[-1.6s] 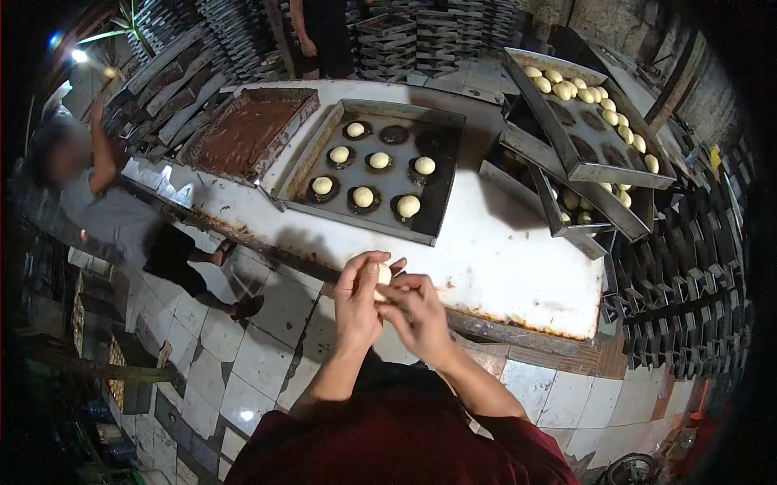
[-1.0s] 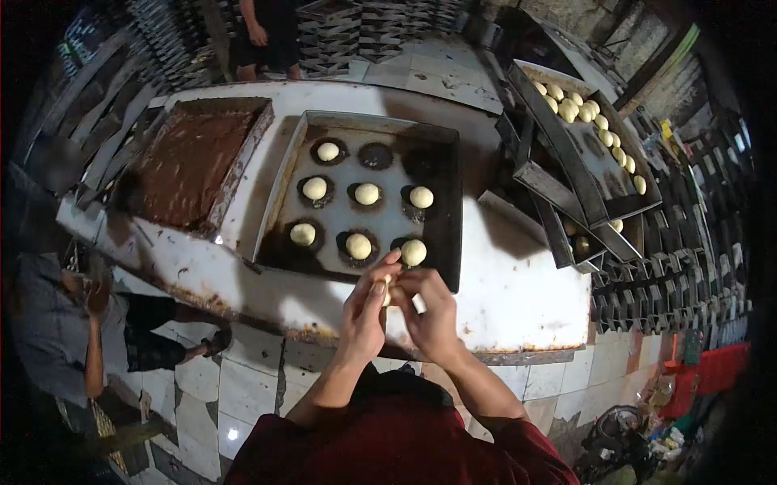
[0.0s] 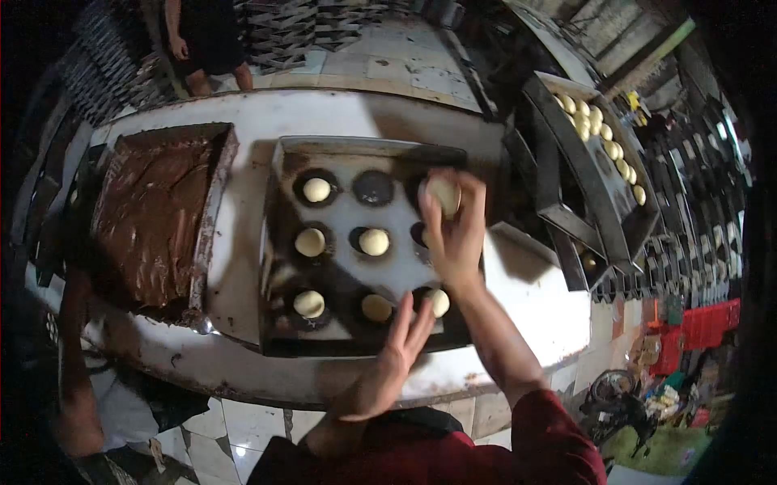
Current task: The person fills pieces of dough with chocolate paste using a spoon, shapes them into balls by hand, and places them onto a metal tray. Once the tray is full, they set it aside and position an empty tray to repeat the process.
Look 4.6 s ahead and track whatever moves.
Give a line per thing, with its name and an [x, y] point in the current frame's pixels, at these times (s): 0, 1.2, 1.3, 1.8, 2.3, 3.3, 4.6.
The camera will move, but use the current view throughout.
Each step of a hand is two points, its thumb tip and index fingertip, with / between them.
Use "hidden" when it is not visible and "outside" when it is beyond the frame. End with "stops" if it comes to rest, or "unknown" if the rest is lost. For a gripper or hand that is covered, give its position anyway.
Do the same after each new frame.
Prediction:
pale dough ball: [442, 195] [380, 187] stops
pale dough ball: hidden [608, 146] [579, 119] [663, 310] [317, 452] [168, 337] [247, 437]
metal spoon: [227, 336] [227, 336] [227, 336] [227, 336] [227, 336] [179, 269] [221, 328]
left hand: [386, 339]/[414, 294] [437, 411]/[453, 388] [452, 426]/[460, 399] [553, 442]/[550, 389] [288, 457]/[311, 430] [157, 342]/[166, 327] [233, 436]/[241, 419]
right hand: [425, 202]/[443, 178] [610, 141]/[607, 141] [585, 118]/[585, 114] [648, 340]/[660, 335] [278, 406]/[283, 396] [181, 277]/[185, 270] [271, 447]/[252, 442]

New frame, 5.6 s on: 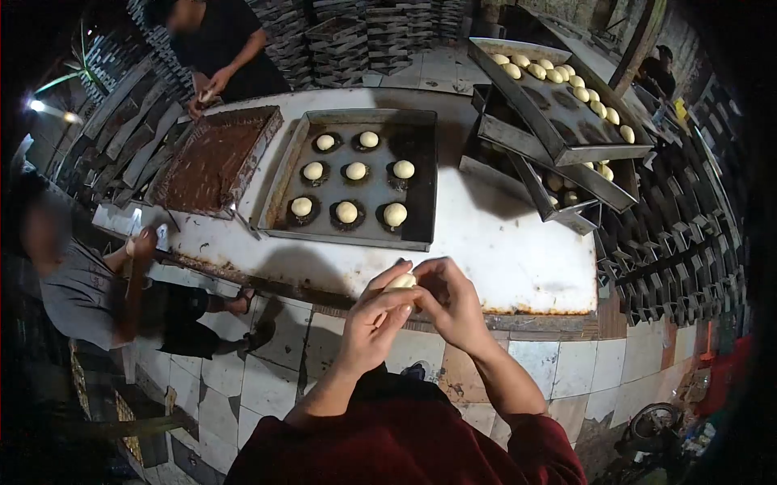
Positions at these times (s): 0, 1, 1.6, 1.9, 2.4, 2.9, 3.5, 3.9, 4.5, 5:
pale dough ball: [402, 285] [350, 176] [400, 140] [403, 142] [403, 142] [403, 142] [403, 142] [403, 142] hidden hidden
square metal baking tray: hidden hidden hidden hidden [592, 232] [592, 232] [593, 233] [680, 262] [390, 150] [335, 165]
left hand: [408, 307]/[416, 289] [342, 171]/[349, 169] [306, 188]/[342, 195] [368, 186]/[397, 185] [568, 280]/[571, 277] [587, 284]/[590, 265] [580, 294]/[581, 269] [617, 298]/[619, 266] [311, 280]/[292, 240] [303, 257]/[281, 238]
right hand: [411, 294]/[416, 282] [350, 192]/[359, 172] [393, 142]/[403, 134] [396, 143]/[400, 134] [676, 191]/[673, 191] [539, 312]/[536, 320] [577, 283]/[574, 282] [634, 351]/[631, 349] [582, 257]/[579, 241] [468, 159]/[471, 173]

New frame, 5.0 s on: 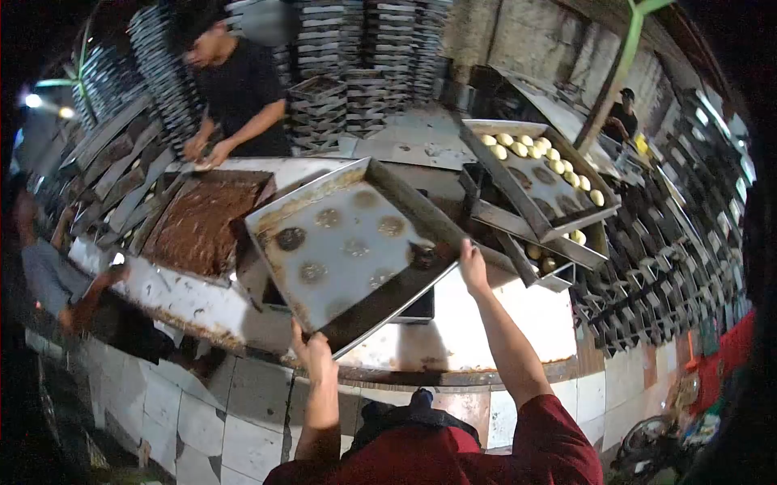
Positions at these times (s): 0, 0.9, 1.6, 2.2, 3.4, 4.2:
pale dough ball: hidden hidden [368, 373] [321, 400] [216, 305] [158, 278]
metal spoon: [245, 293] [245, 293] [245, 293] [245, 293] [223, 252] [213, 287]
square metal baking tray: [354, 251] [376, 235] [314, 266] [358, 245] stops
left hand: [320, 335]/[295, 315] [343, 344]/[316, 337] [321, 386]/[337, 372] [303, 396]/[324, 387] [213, 313]/[220, 304] [148, 282]/[155, 273]
right hand: [464, 241]/[465, 251] [493, 147]/[496, 149] [374, 384]/[376, 367] [422, 266]/[440, 252] [211, 256]/[212, 252] [208, 292]/[201, 282]

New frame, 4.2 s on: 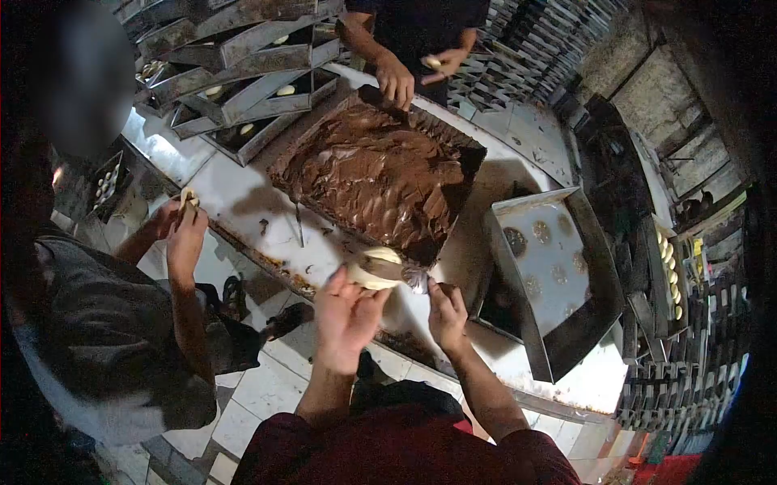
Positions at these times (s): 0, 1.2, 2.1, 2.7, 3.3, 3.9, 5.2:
pale dough ball: [376, 268] [473, 414] [485, 445] [552, 434] [557, 405] [560, 354] [532, 291]
metal spoon: [420, 281] [436, 292] stops
left hand: [345, 267]/[367, 255] [497, 439]/[500, 417] [500, 468]/[505, 456] [586, 449]/[590, 439] [600, 417]/[603, 409] [591, 356]/[595, 347] [578, 388]/[575, 358]
right hand: [431, 296]/[430, 283] [507, 441]/[511, 435] [503, 476]/[514, 470] [582, 450]/[586, 441] [594, 433]/[598, 423] [586, 369]/[595, 363] [538, 298]/[553, 269]

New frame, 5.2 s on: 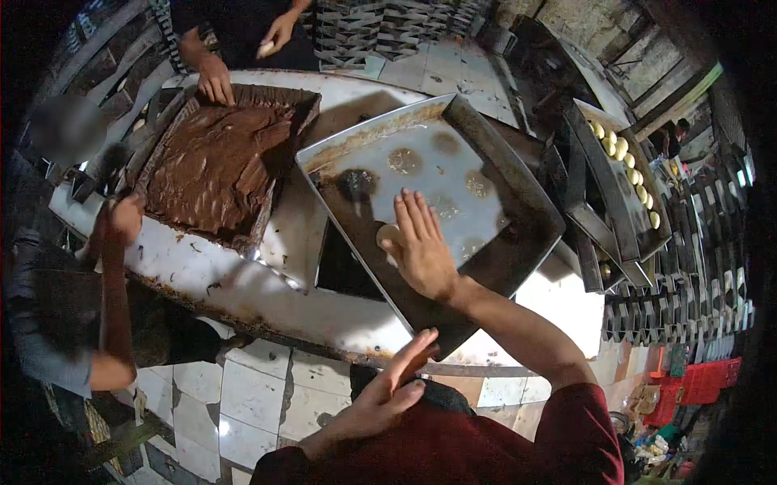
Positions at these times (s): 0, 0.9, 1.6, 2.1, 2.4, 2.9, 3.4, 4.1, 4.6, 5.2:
pale dough ball: [654, 219] [653, 219] [481, 379] [269, 368] [272, 310] [212, 271] [168, 259] [276, 338] [438, 420] [373, 430]
metal spoon: [274, 270] [274, 270] [274, 270] [274, 270] [251, 247] [228, 243] [268, 245] [277, 263] stops
left hand: [427, 384]/[428, 332] [417, 422]/[411, 400] [497, 385]/[498, 371] [273, 377]/[269, 358] [269, 323]/[263, 307] [188, 275]/[203, 264] [148, 272]/[158, 247] [265, 352]/[272, 325] [447, 433]/[450, 417] [386, 446]/[382, 428]
right hand: [382, 248]/[393, 204] [660, 214]/[662, 212] [520, 416]/[522, 412] [265, 288]/[275, 273] [243, 254]/[246, 249] [221, 248]/[226, 245] [278, 280]/[264, 250] [276, 362]/[275, 344] [454, 424]/[455, 414] [389, 452]/[397, 442]

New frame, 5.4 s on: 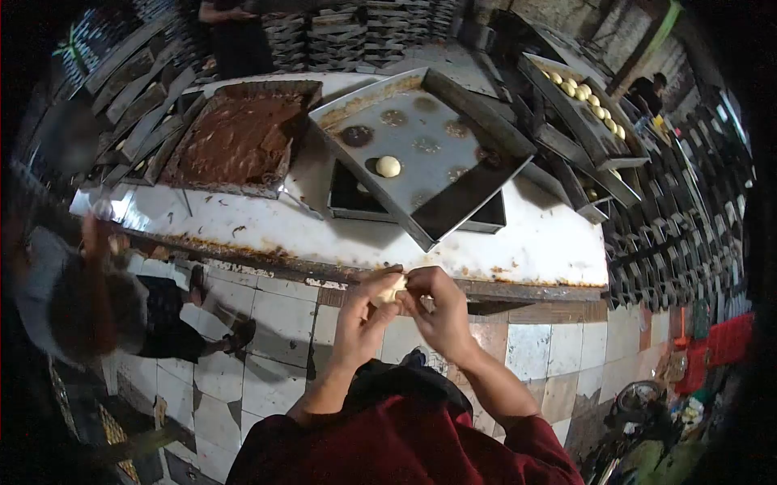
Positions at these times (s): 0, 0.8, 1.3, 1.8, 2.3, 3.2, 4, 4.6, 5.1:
pale dough ball: [391, 290] [516, 263] [489, 205] [429, 197] stops
pale dough ball: hidden hidden hidden hidden hidden [619, 153] [253, 251] [223, 202] [220, 171]
metal spoon: [297, 201] [297, 201] [297, 201] [297, 201] [297, 201] [297, 201] [297, 201] [295, 131] [251, 182]
left hand: [389, 296]/[389, 273] [518, 266]/[518, 252] [464, 229]/[479, 223] [451, 255]/[470, 237] [492, 252]/[504, 236] [533, 248]/[535, 233] [254, 246]/[261, 242] [222, 202]/[227, 194] [203, 180]/[217, 168]
right hand: [399, 297]/[410, 288] [517, 275]/[528, 265] [474, 215]/[489, 178] [429, 139]/[432, 136] [570, 94]/[572, 98] [613, 157]/[619, 147] [287, 195]/[295, 186] [289, 133]/[291, 131] [253, 186]/[239, 171]

